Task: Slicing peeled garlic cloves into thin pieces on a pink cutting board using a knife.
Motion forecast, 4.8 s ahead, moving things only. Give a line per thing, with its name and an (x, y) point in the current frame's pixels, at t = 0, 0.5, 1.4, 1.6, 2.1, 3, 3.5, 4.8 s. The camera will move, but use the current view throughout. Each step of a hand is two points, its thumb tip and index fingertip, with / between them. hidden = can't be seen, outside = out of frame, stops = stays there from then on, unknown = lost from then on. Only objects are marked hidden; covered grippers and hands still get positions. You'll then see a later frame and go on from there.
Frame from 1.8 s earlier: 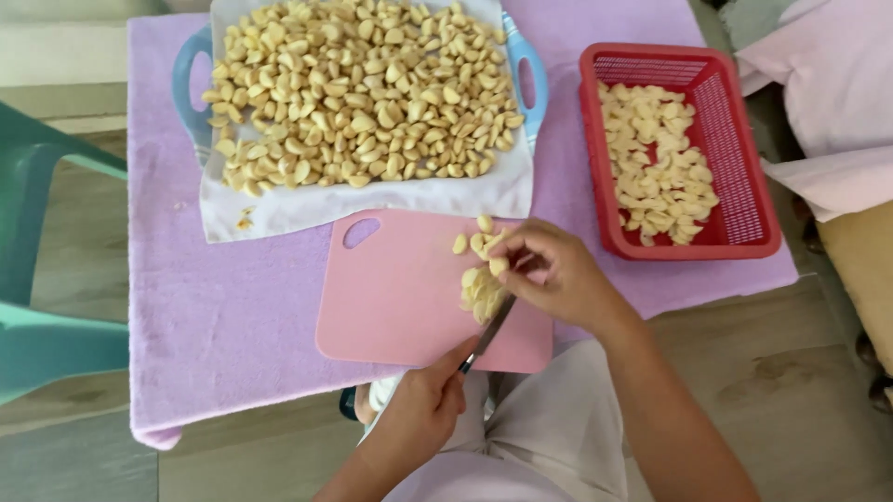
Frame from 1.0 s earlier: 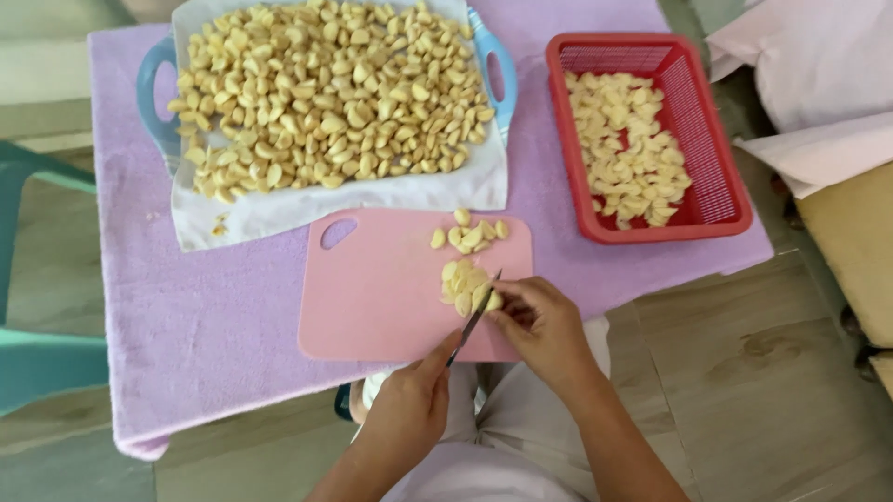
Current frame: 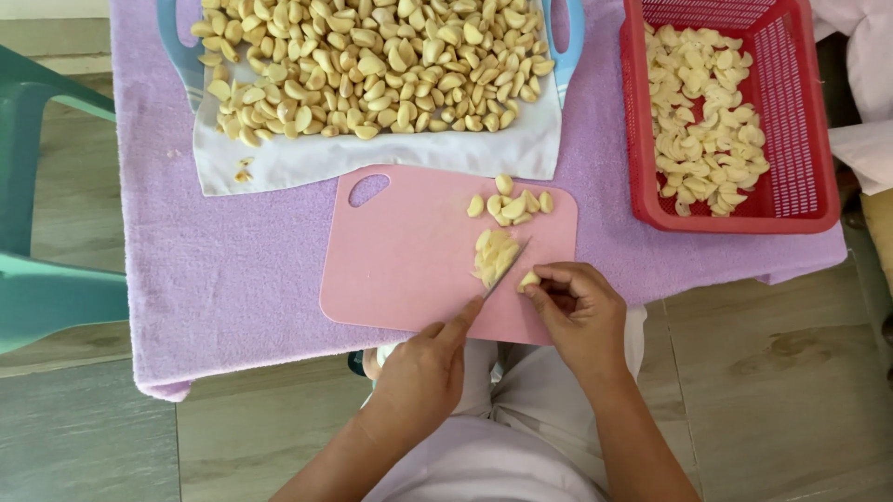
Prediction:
small kitchen knife: (493, 287) (508, 297) (510, 296) (508, 297) (510, 293) (511, 294) (508, 298) (512, 291)
left hand: (455, 347)/(474, 298) (465, 363)/(487, 313) (466, 363)/(491, 312) (465, 364)/(488, 315) (461, 359)/(490, 309) (463, 365)/(491, 314) (458, 368)/(486, 317) (465, 361)/(494, 311)

